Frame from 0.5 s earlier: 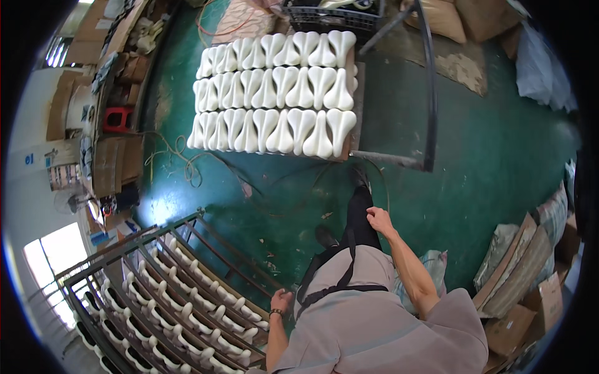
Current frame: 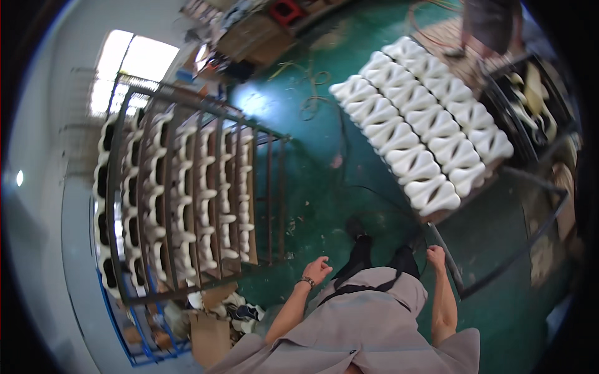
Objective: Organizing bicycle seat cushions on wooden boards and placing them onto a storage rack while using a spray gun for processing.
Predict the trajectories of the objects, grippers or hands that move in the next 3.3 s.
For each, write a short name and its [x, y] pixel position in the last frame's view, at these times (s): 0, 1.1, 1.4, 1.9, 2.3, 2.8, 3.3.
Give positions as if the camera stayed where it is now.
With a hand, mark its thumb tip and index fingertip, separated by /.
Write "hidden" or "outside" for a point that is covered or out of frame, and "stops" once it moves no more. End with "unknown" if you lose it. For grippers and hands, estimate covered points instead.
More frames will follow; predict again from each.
wooden board loaded with white bicycle seat cushions: [426, 120] [426, 120] [426, 120] [427, 125] [419, 108] [416, 108] [370, 136]
left hand: [331, 269]/[327, 259] [339, 204]/[337, 202] [392, 210]/[398, 219] [424, 223]/[422, 219] [424, 228]/[420, 223] [416, 237]/[412, 233] [374, 266]/[369, 262]
right hand: [429, 251]/[429, 248] [402, 253]/[403, 253] [471, 199]/[472, 198] [495, 179]/[493, 180] [505, 180]/[503, 181] [508, 182]/[504, 180] [476, 191]/[472, 189]

